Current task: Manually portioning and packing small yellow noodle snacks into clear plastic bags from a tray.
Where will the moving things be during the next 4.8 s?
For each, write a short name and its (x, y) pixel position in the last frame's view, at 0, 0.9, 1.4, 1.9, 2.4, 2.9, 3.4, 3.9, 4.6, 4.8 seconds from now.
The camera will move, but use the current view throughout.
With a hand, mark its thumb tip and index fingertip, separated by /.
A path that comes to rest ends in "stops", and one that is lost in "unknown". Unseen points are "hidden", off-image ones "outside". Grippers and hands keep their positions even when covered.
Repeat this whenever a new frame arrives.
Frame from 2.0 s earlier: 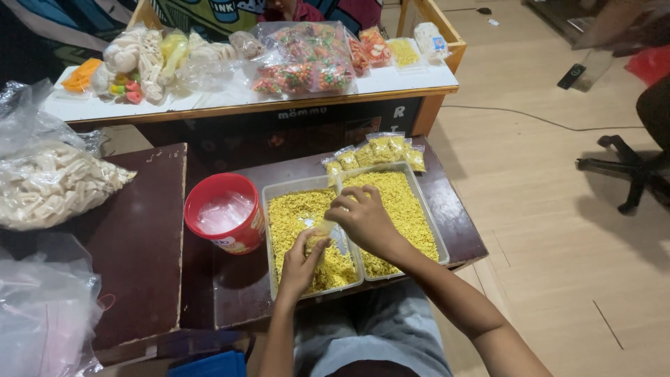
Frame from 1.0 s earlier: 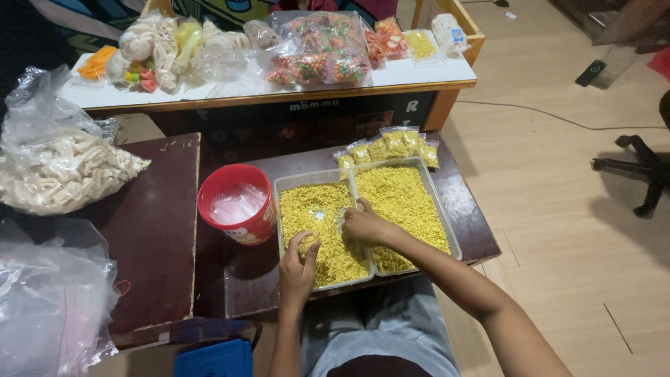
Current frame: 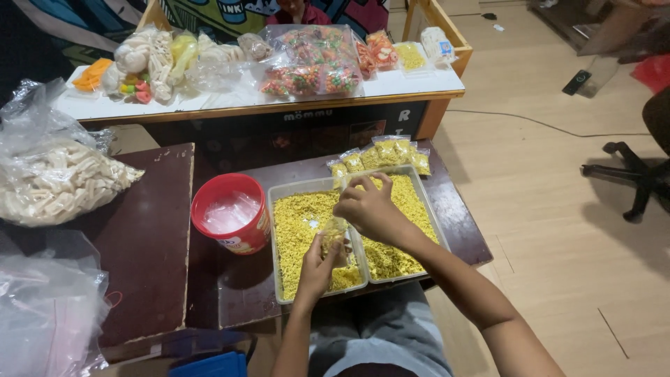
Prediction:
right hand: (339, 216)/(337, 215) (341, 214)/(333, 219) (339, 219)/(333, 221) (345, 214)/(337, 216) (340, 222)/(329, 222) (346, 224)/(335, 226) (350, 218)/(340, 223) (349, 221)/(341, 224) (346, 227)/(336, 232) (343, 227)/(335, 232)

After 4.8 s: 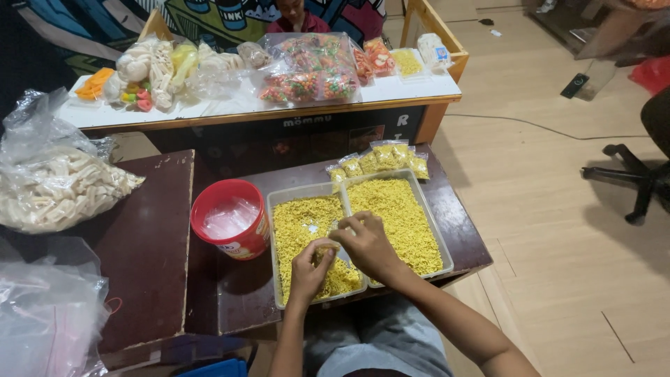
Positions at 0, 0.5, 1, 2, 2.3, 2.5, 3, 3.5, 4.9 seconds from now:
right hand: (342, 233)/(334, 238) (345, 236)/(338, 231) (337, 246)/(334, 241) (338, 250)/(340, 247) (337, 251)/(333, 248) (337, 255)/(329, 252) (339, 248)/(335, 248) (343, 246)/(336, 242) (344, 246)/(345, 245)

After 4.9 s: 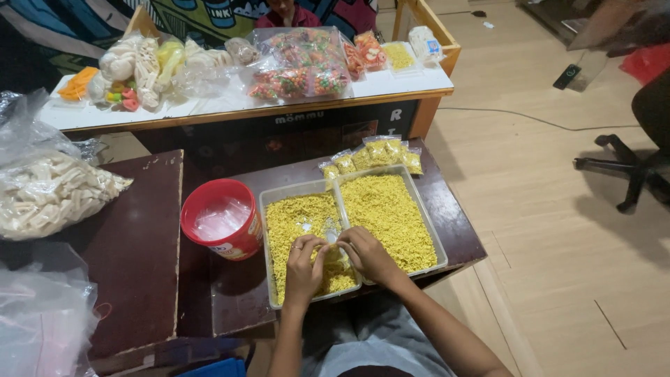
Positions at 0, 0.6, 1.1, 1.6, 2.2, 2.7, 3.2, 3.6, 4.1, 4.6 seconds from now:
small clear plastic bag: (332, 254) (333, 255) (332, 251) (331, 252) (330, 254) (333, 254) (331, 255) (332, 255) (328, 249) (333, 234)
left hand: (326, 247)/(326, 246) (325, 247)/(325, 249) (321, 246)/(320, 241) (322, 247)/(322, 248) (321, 250)/(322, 243) (325, 251)/(325, 244) (323, 250)/(321, 247) (325, 251)/(324, 247) (317, 248)/(317, 247) (315, 234)/(313, 236)
right hand: (338, 245)/(339, 243) (336, 248)/(334, 242) (339, 241)/(340, 240) (338, 245)/(337, 240) (333, 249)/(333, 242) (330, 246)/(333, 242) (331, 249)/(335, 246) (333, 248)/(340, 245) (334, 238)/(344, 238) (336, 251)/(335, 222)

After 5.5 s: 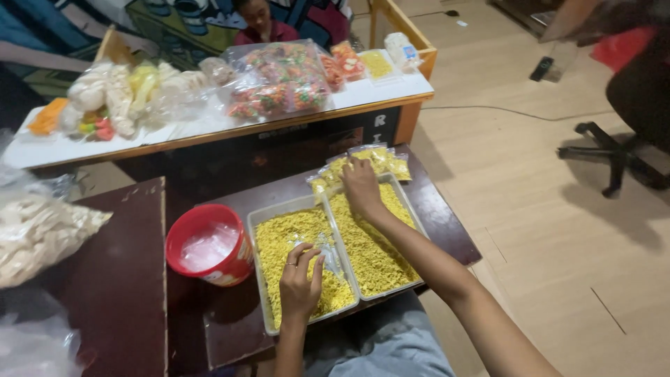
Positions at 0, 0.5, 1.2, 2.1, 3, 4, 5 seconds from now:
small clear plastic bag: (349, 164) (340, 174) stops
small clear plastic bag: hidden hidden (213, 251) (307, 266) (312, 272) (272, 272) (284, 268)
left hand: (320, 259)/(318, 251) (214, 243)/(200, 229) (240, 241)/(225, 243) (325, 276)/(301, 250) (325, 282)/(312, 255) (290, 265)/(263, 256) (299, 265)/(277, 252)
right hand: (351, 181)/(345, 168) (304, 282)/(302, 273) (316, 269)/(314, 265) (320, 263)/(318, 263) (316, 275)/(306, 273) (331, 266)/(330, 262) (315, 265)/(318, 262)

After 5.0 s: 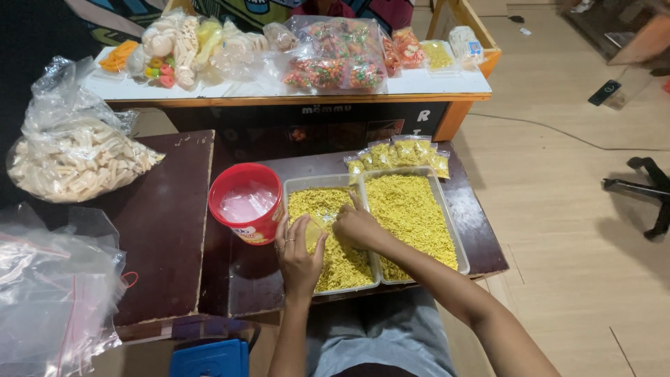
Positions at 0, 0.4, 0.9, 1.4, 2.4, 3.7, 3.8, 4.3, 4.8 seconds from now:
small clear plastic bag: (313, 235) (319, 238) (333, 236) (333, 236) (315, 252) (339, 239) (337, 238) (304, 258) (310, 261)
small clear plastic scoop cup: (339, 225) (341, 235) (352, 219) (347, 215) (346, 239) (354, 224) (352, 221) (350, 230) (345, 252)
left hand: (327, 235)/(309, 218) (329, 250)/(316, 225) (355, 241)/(337, 222) (354, 234)/(341, 220) (327, 256)/(316, 234) (354, 242)/(341, 225) (351, 239)/(336, 224) (315, 262)/(306, 241) (321, 265)/(311, 243)
right hand: (338, 241)/(341, 238) (351, 227)/(350, 228) (358, 211)/(358, 214) (355, 202)/(351, 202) (345, 242)/(357, 249) (358, 216)/(357, 216) (356, 211)/(356, 212) (357, 240)/(356, 236) (342, 263)/(348, 264)

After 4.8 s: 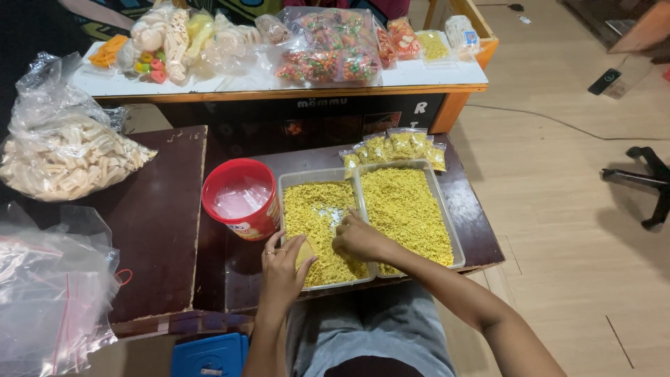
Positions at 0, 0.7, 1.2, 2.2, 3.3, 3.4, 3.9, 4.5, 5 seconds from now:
small clear plastic bag: (305, 254) (331, 244) (334, 240) (292, 252) (316, 248) (322, 246) (334, 239) (327, 239) (284, 252)
small clear plastic scoop cup: (340, 245) (347, 228) (345, 222) (342, 233) (339, 230) (340, 227) (344, 221) (346, 214) (342, 225)
left hand: (316, 258)/(305, 236) (342, 249)/(330, 230) (348, 241)/(335, 223) (302, 253)/(288, 236) (328, 254)/(313, 231) (333, 250)/(320, 230) (348, 240)/(333, 222) (338, 242)/(322, 221) (294, 253)/(280, 229)
right hand: (337, 256)/(343, 257) (351, 220)/(354, 218) (351, 213)/(356, 213) (351, 227)/(350, 227) (343, 222)/(346, 225) (346, 219)/(349, 216) (350, 214)/(354, 212) (354, 203)/(354, 203) (344, 230)/(343, 223)

